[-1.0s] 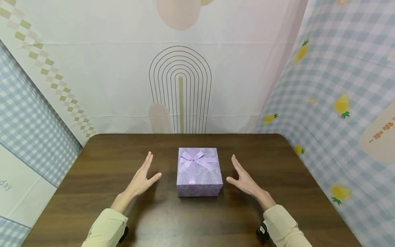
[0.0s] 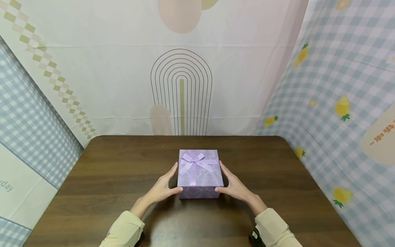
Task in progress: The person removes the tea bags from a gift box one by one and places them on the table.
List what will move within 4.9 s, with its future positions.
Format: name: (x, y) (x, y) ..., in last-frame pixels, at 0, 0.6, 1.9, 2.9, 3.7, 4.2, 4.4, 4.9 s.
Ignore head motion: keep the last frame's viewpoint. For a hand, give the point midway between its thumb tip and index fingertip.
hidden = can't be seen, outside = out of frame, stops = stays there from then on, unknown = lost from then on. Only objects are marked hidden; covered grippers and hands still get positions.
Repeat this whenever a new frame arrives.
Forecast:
purple gift box lid with bow: (199, 168) (199, 168) (200, 165) (179, 163) (153, 167) (137, 176) (134, 179) (137, 184)

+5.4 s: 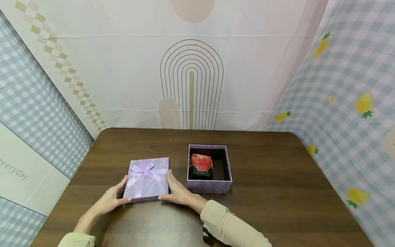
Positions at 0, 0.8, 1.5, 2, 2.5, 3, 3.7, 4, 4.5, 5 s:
red and black tea bag: (201, 165) (201, 165) (201, 165) (201, 165) (201, 166) (201, 166) (200, 165) (198, 167) (203, 161) (223, 146)
left hand: (131, 186) (155, 170) (187, 163) (193, 167) stops
right hand: (165, 183) (185, 155) (209, 150) (208, 159) (206, 164) (205, 164) (202, 164) (198, 169) (204, 163) (226, 149)

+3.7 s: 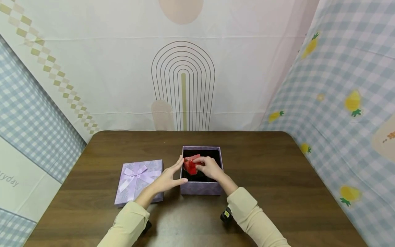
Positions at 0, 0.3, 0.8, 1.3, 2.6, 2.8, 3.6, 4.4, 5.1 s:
red and black tea bag: (192, 167) (190, 169) (194, 163) (214, 148) (237, 157) (236, 161) (233, 161) stops
right hand: (195, 165) (192, 171) (197, 165) (219, 150) (245, 156) (244, 160) (241, 161) (242, 159) (229, 150)

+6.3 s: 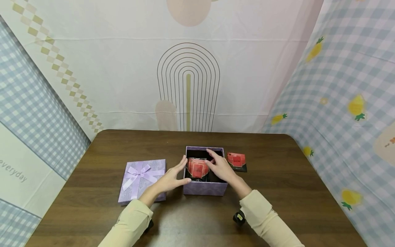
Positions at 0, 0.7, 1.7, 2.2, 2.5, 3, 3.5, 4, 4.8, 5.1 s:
red and black tea bag: (197, 169) (196, 170) (194, 170) (194, 169) (196, 165) (201, 157) (212, 150) (227, 149) (251, 155) (256, 156)
right hand: (207, 155) (202, 167) (196, 169) (196, 169) (197, 165) (203, 159) (214, 151) (231, 151) (255, 156) (261, 157)

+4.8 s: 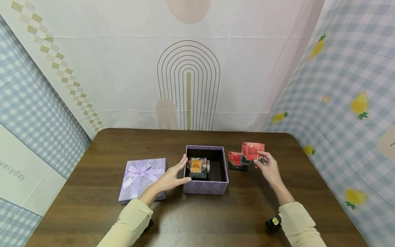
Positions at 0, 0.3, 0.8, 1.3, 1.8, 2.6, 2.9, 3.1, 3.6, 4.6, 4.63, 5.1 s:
red and black tea bag: (252, 154) (257, 156) (262, 158) (259, 161) stops
right hand: (256, 156) (262, 157) (267, 159) (265, 162) (263, 162) (263, 160) (261, 155) (255, 153) (239, 149) (206, 154) (205, 154) (200, 164)

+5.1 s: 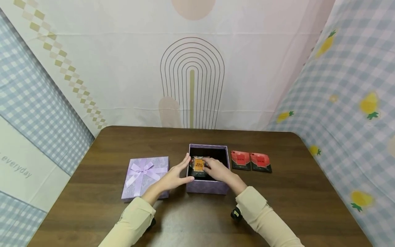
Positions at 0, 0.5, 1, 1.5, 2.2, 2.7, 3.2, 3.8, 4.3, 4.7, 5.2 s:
black tea bag with orange label: (199, 167) (199, 167) (197, 164) (196, 164) (206, 155) (226, 148) (253, 149) (276, 160) (284, 167) (282, 164) (282, 164)
right hand: (203, 163) (204, 166) (201, 163) (198, 166) (211, 158) (233, 150) (260, 151) (284, 161) (293, 168) (290, 166) (290, 165)

